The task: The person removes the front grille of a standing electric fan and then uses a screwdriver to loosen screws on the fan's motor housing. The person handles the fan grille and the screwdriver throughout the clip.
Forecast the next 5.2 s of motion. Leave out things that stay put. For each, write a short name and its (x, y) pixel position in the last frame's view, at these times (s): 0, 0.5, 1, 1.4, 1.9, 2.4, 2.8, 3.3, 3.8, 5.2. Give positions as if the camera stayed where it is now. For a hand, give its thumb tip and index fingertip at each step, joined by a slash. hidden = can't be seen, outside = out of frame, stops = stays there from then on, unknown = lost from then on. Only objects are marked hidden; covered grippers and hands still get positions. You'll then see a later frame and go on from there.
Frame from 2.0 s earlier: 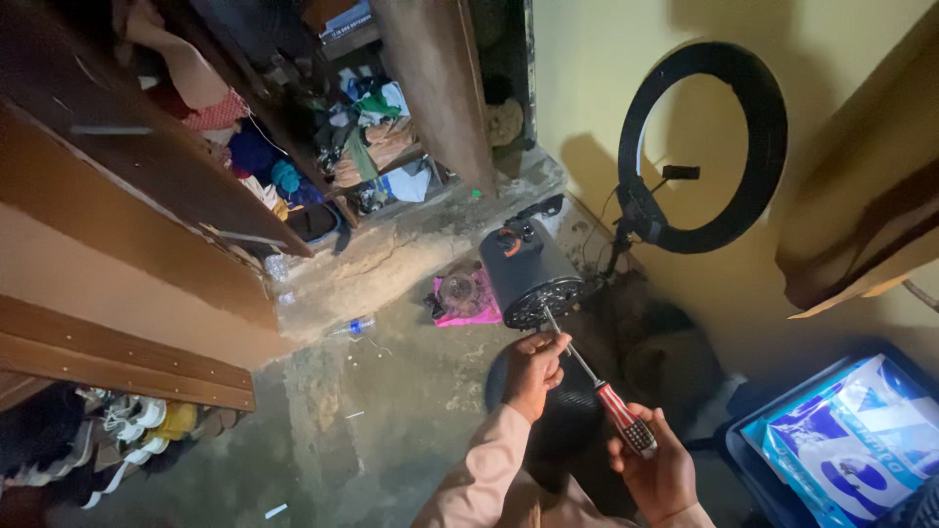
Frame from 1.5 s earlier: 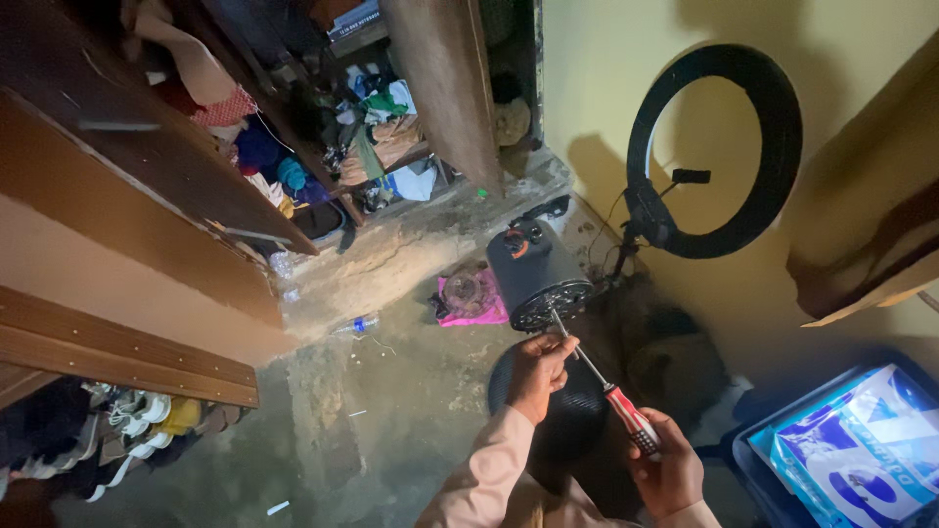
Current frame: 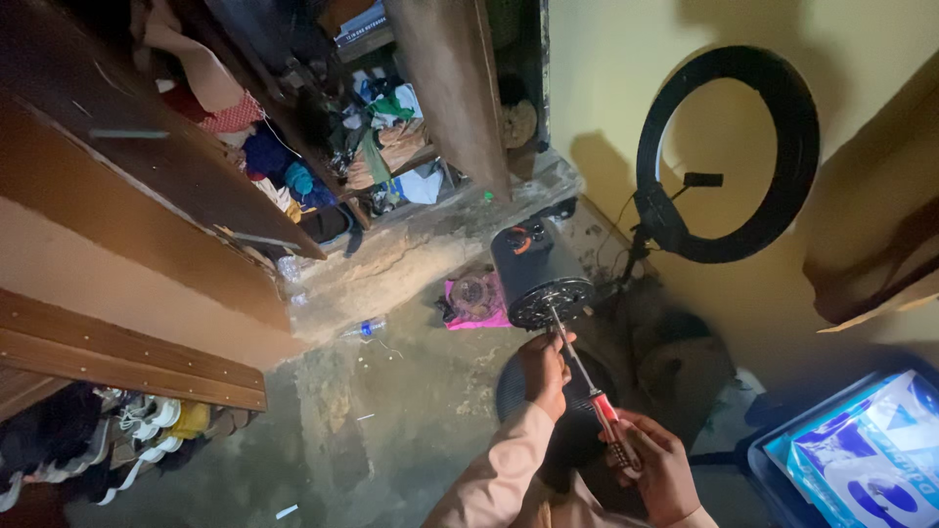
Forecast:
left hand: (560, 331)/(572, 337) (569, 338)/(578, 341) (574, 336)/(583, 339) (570, 327)/(582, 327) (557, 316)/(562, 322) (549, 309)/(553, 317) (551, 309)/(558, 312) (551, 309)/(559, 312) (549, 307)/(557, 309) (547, 313)/(552, 315)
right hand: (627, 420)/(610, 417) (635, 434)/(613, 421) (646, 438)/(625, 415) (655, 423)/(631, 404) (653, 428)/(648, 418) (633, 411)/(623, 402) (631, 408)/(620, 396) (631, 410)/(596, 405) (639, 407)/(613, 391) (633, 413)/(609, 402)

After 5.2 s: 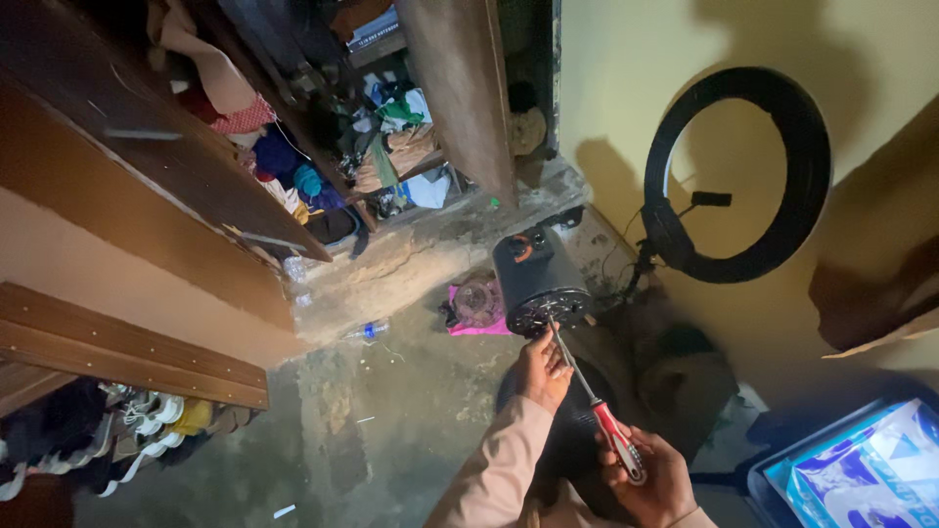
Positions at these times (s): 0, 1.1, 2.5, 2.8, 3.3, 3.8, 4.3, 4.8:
red-handled screwdriver: (597, 405) (598, 413) (621, 409) (621, 413) (629, 440) (621, 445) stops
left hand: (547, 328)/(553, 330) (549, 331)/(556, 333) (541, 353)/(549, 361) (551, 361)/(559, 368) (565, 371)/(574, 380) (566, 366)/(582, 359) stops
right hand: (632, 434)/(607, 421) (611, 445)/(602, 435) (627, 441)/(626, 442) (629, 446)/(625, 445) (638, 471)/(634, 468) (632, 481)/(623, 470) stops

